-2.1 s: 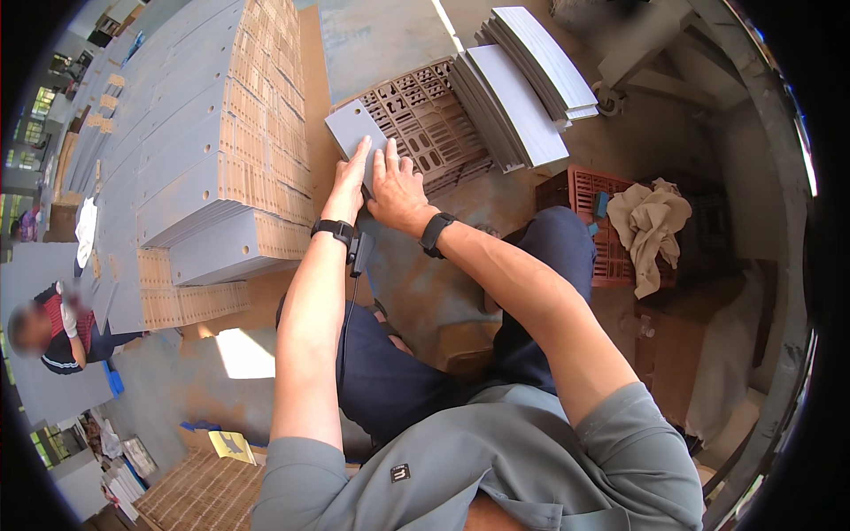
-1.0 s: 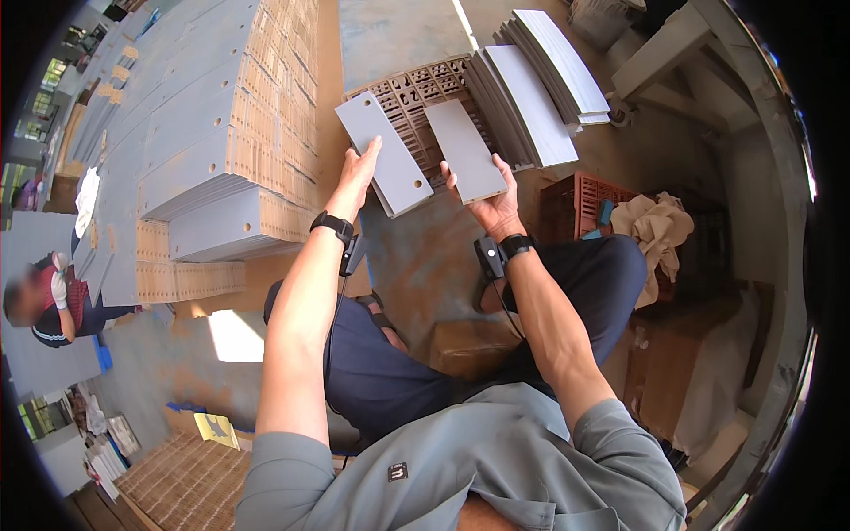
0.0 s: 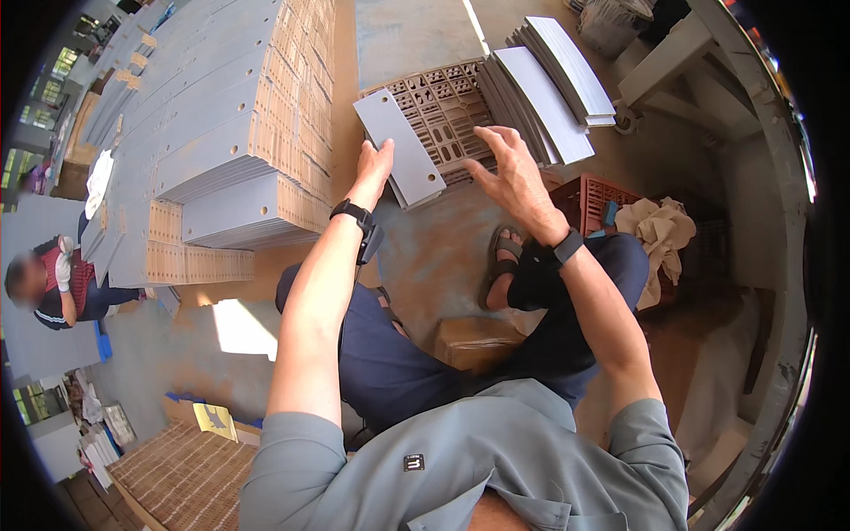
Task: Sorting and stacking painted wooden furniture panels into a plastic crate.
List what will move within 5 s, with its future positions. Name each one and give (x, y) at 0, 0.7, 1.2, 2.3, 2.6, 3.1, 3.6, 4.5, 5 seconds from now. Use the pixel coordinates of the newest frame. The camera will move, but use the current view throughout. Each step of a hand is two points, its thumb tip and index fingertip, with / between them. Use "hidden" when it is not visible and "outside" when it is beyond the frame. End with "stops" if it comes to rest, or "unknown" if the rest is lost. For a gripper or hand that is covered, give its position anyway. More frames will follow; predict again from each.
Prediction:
plain grey panel: hidden (439, 117) (462, 148) (554, 103) (554, 103) (554, 103) hidden hidden hidden
plain grey panel: hidden hidden hidden (400, 138) (453, 134) (477, 125) (550, 93) stops
plain grey panel: hidden hidden hidden hidden hidden hidden hidden (453, 149) (473, 135)
left hand: (390, 141)/(374, 144) (386, 127)/(378, 142) (385, 138)/(368, 144) (378, 138)/(375, 143) (383, 137)/(379, 142) (382, 140)/(378, 145) (383, 141)/(378, 145) (380, 142)/(378, 148) (464, 130)/(461, 136)
right hand: (471, 165)/(484, 126) (485, 148)/(455, 146) (502, 174)/(477, 173) (414, 183)/(438, 150) (492, 160)/(465, 160) (523, 158)/(490, 153) (440, 187)/(466, 166) (489, 175)/(458, 168) (522, 171)/(486, 162)

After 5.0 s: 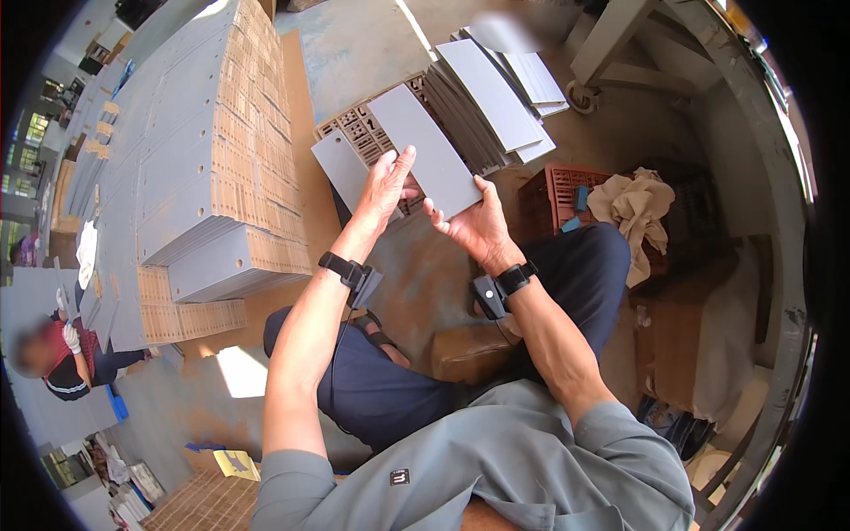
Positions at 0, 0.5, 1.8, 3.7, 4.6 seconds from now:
small stack of grey panels with holes: (348, 173) (348, 173) (348, 173) (354, 176) (346, 194)
plain grey panel: (425, 150) (502, 83) (483, 77) stops
left hand: (408, 150)/(411, 155) (477, 91)/(447, 87) (497, 103)/(451, 96) (357, 187)/(346, 184) (351, 217)/(358, 222)
right hand: (476, 176)/(440, 176) (535, 161)/(511, 159) (521, 53)/(531, 37) (472, 167)/(444, 167) (384, 204)/(392, 189)

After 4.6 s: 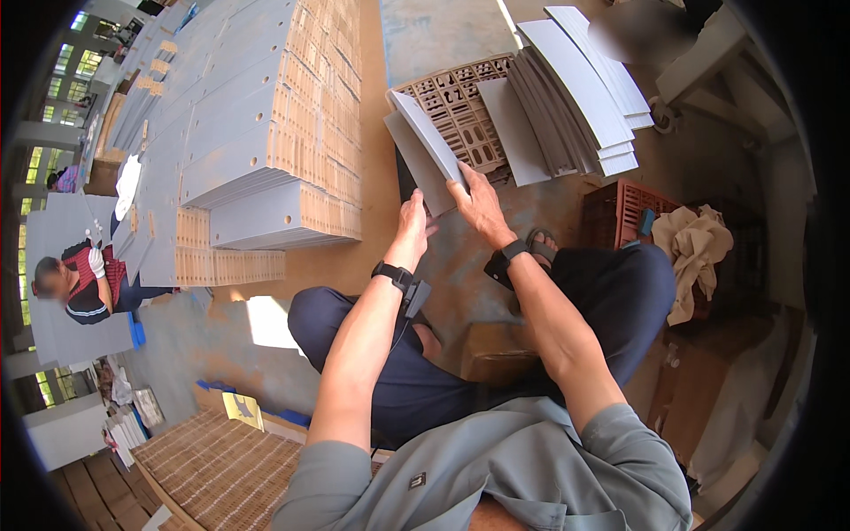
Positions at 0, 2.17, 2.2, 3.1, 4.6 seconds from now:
thick stack of grey panels with holes: hidden hidden hidden (238, 272) (284, 263)
left hand: (417, 188)/(423, 195) (473, 192)/(475, 188) (479, 193)/(484, 187) (386, 226)/(396, 224) (279, 268)/(298, 258)
right hand: (455, 183)/(465, 168) (488, 173)/(512, 137) (475, 184)/(493, 148) (423, 227)/(421, 203) (328, 229)/(340, 218)

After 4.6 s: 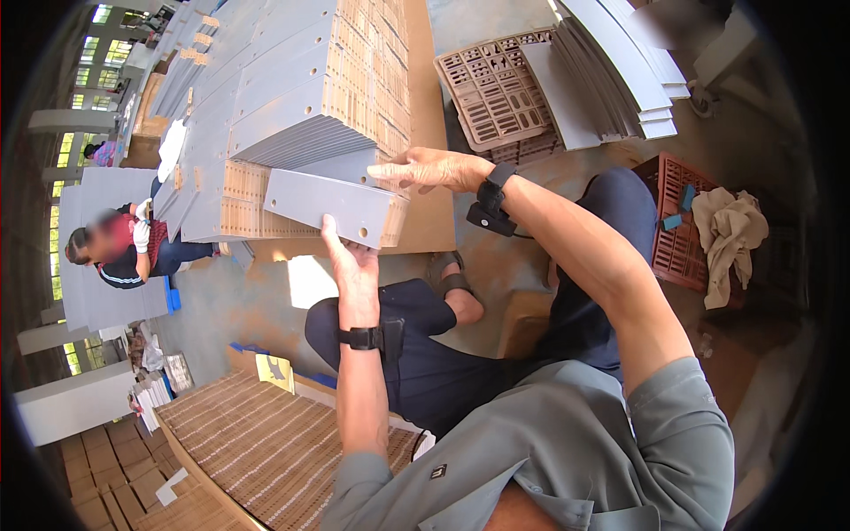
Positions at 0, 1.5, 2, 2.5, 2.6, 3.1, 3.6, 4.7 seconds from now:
thick stack of grey panels with holes: (332, 207) (449, 57) (443, 54) (442, 24) (442, 25) (457, 26) (439, 37) (477, 92)
left hand: (326, 216)/(344, 211) (475, 105)/(447, 66) (464, 64)/(455, 44) (421, 32)/(456, 26) (420, 36)/(456, 30) (443, 54)/(403, 44) (473, 79)/(436, 39) (479, 77)/(476, 86)
right hand: (378, 174)/(388, 171) (475, 102)/(472, 43) (507, 45)/(505, 18) (516, 31)/(534, 18) (496, 33)/(515, 19) (462, 50)/(487, 1) (459, 78)/(469, 19) (482, 61)/(483, 78)

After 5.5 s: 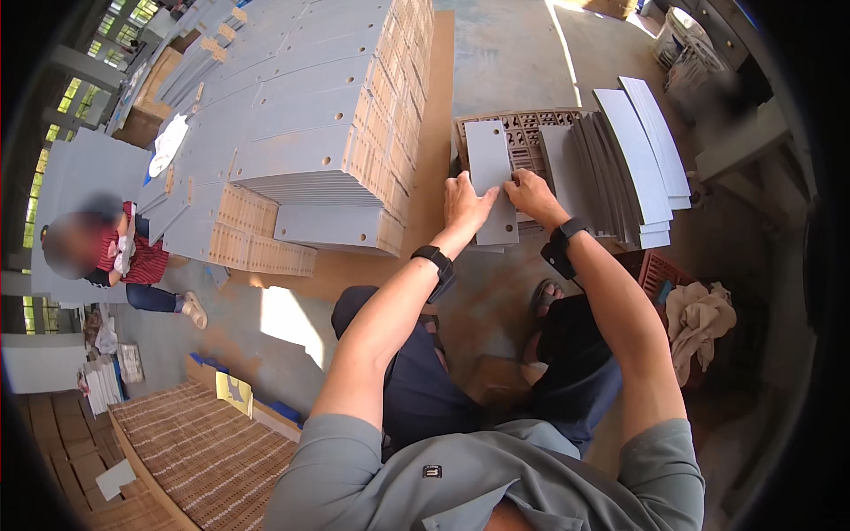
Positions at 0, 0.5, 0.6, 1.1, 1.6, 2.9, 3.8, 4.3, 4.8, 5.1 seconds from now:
thick stack of grey panels with holes: (490, 181) (490, 186) (483, 184) (493, 188) (491, 201) (493, 184) (494, 187) (495, 189) stops
plain grey panel: hidden hidden hidden (475, 157) (496, 143) (573, 187) hidden hidden hidden hidden
plain grey panel: hidden hidden hidden hidden hidden (459, 175) (566, 168) (577, 181) stops
plain grey panel: hidden hidden hidden hidden hidden hidden hidden hidden (456, 171) (473, 157)
left hand: (500, 194)/(465, 176) (507, 213)/(458, 170) (500, 204)/(451, 166) (489, 190)/(466, 171) (472, 177)/(461, 168) (490, 180)/(484, 185) (479, 191)/(463, 185) (496, 199)/(467, 196) (468, 188)/(472, 186) (483, 187)/(492, 186)
right hand: (509, 183)/(512, 181) (509, 187)/(507, 187) (505, 184)/(504, 183) (480, 180)/(478, 187) (498, 185)/(515, 146) (496, 222)/(495, 202) (546, 207)/(570, 172) (505, 216)/(510, 210) (480, 225)/(491, 185) (488, 234)/(510, 180)

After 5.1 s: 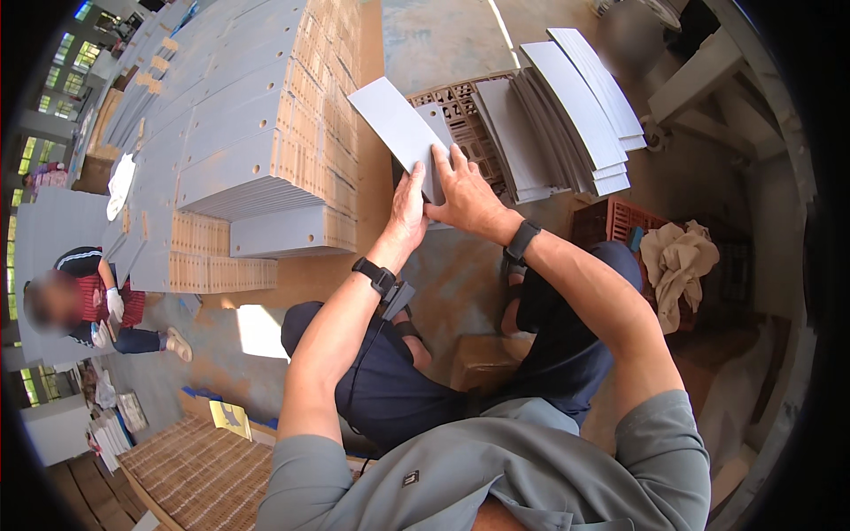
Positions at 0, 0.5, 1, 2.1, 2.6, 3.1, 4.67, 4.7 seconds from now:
thick stack of grey panels with holes: (436, 154) (438, 180) (436, 160) (432, 147) (432, 176) (431, 165) stops
plain grey panel: (401, 134) (448, 142) (514, 125) (514, 125) (514, 125) hidden hidden hidden
plain grey panel: hidden hidden hidden (398, 150) (438, 155) (509, 131) hidden hidden
left hand: (415, 161)/(427, 158) (417, 169)/(425, 184) (424, 174)/(428, 193) (422, 178)/(428, 176) (419, 168)/(417, 176) (433, 185)/(410, 180) (421, 176)/(407, 176) (424, 179)/(408, 179)
right hand: (431, 207)/(443, 148) (466, 199)/(478, 150) (457, 198)/(472, 173) (428, 208)/(440, 165) (460, 209)/(471, 160) (469, 194)/(481, 170) (489, 174)/(500, 132) (498, 172)/(509, 131)

